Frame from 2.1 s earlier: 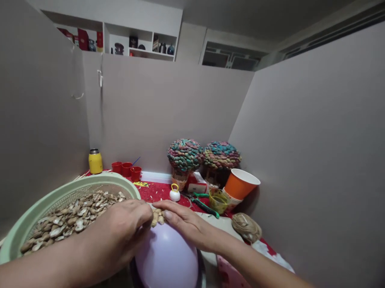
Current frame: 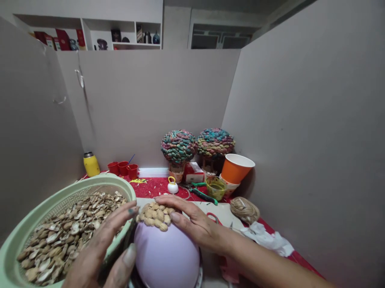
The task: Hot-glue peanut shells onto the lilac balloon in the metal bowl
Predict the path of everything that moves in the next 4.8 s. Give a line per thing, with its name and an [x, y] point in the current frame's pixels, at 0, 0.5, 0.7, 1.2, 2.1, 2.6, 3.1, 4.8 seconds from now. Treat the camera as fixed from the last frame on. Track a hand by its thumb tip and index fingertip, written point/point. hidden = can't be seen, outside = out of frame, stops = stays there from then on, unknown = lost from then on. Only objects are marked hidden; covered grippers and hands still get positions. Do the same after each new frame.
lilac balloon with glued peanut shells: [167, 251] [166, 254] [169, 254] [162, 266] [164, 264] [164, 260] [173, 253] [153, 252]
left hand: [130, 245]/[137, 211] [147, 239]/[152, 212] [150, 240]/[155, 214] [149, 247]/[156, 221] [149, 248]/[155, 221] [149, 249]/[153, 218] [159, 257]/[154, 216] outside
right hand: [170, 218]/[156, 204] [176, 220]/[161, 203] [178, 218]/[167, 202] [176, 242]/[170, 243] [196, 240]/[183, 238] [200, 251]/[183, 247] unknown

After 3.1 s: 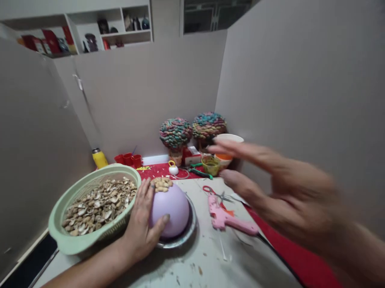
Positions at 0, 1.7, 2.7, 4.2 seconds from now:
lilac balloon with glued peanut shells: [169, 209] [158, 210] [162, 205] [165, 212]
pink hot glue gun: [225, 218] hidden [217, 188] [201, 182]
left hand: [161, 217]/[154, 188] [179, 263]/[191, 242] [185, 256]/[195, 238] outside/[182, 275]

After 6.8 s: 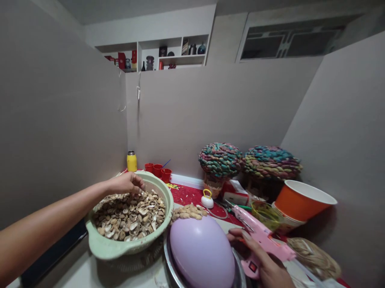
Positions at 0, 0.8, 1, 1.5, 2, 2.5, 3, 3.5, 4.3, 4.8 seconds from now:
pink hot glue gun: [262, 238] [272, 234] [332, 252] outside [288, 279] outside outside outside [341, 249] [320, 260]
peanut shell: hidden [176, 215] [210, 252] [254, 284] outside outside outside outside outside outside
left hand: [146, 191]/[147, 190] [177, 217]/[175, 205] [210, 253]/[203, 236] [258, 287]/[236, 256] outside/[235, 277] outside/[238, 286] outside/[235, 281] outside/[240, 283] outside/[238, 263] unknown
right hand: [244, 236]/[231, 233] [254, 230]/[238, 227] [280, 240]/[262, 239] outside outside outside outside outside [298, 231]/[299, 251] [278, 241]/[286, 269]

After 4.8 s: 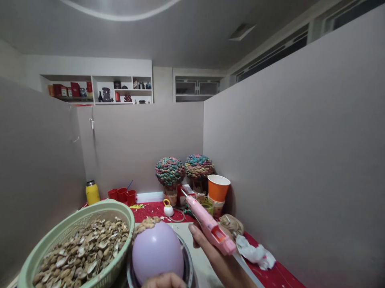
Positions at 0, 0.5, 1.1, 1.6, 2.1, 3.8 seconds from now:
lilac balloon with glued peanut shells: [157, 252] [157, 252] [157, 252] [164, 258] [166, 250] [162, 244]
pink hot glue gun: [209, 225] [210, 263] [216, 242] [201, 218] [198, 219] [210, 253]
peanut shell: [175, 272] [176, 273] [186, 252] hidden hidden [180, 276]
right hand: [190, 222]/[200, 241] [182, 275]/[175, 257] [189, 246]/[187, 247] [185, 221]/[183, 219] [185, 225]/[179, 224] [183, 266]/[181, 273]

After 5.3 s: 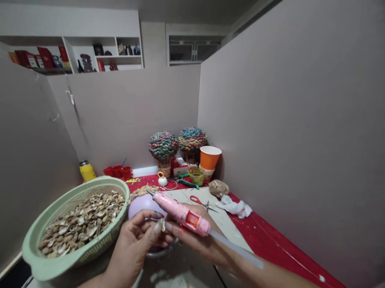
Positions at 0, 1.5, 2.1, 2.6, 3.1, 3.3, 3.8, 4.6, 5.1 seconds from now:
pink hot glue gun: [182, 214] [191, 223] [196, 223] [196, 226] [196, 228] [195, 229] [200, 223] [202, 252] [200, 253]
peanut shell: [163, 225] [169, 238] [173, 238] [174, 239] [174, 240] [174, 240] [167, 229] [160, 217] [159, 220]
left hand: [164, 228]/[163, 223] [170, 237]/[164, 232] [172, 240]/[168, 237] [174, 242]/[168, 233] [174, 242]/[166, 228] [175, 241]/[165, 226] [168, 231]/[157, 219] [159, 223]/[150, 212] [156, 231]/[147, 218]
right hand: [165, 227]/[171, 234] [174, 236]/[170, 237] [176, 242]/[174, 238] [177, 235]/[179, 243] [174, 236]/[178, 241] [174, 235]/[178, 238] [179, 230]/[180, 235] [189, 257]/[195, 258] [191, 261]/[201, 261]

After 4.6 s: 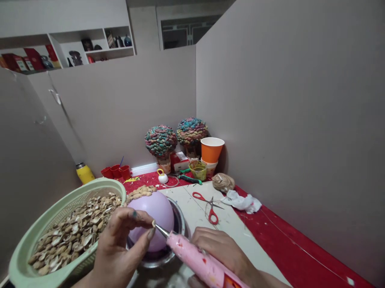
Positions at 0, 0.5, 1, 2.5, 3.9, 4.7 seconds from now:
left hand: [153, 231]/[141, 220] [150, 239]/[138, 226] [144, 238]/[141, 226] [143, 239]/[133, 227] [146, 236]/[139, 225] [143, 236]/[134, 225]
right hand: [188, 272]/[196, 270] [189, 280]/[203, 274] [185, 273]/[202, 274] [189, 269]/[208, 276] [185, 279]/[212, 282] [189, 262]/[214, 279]

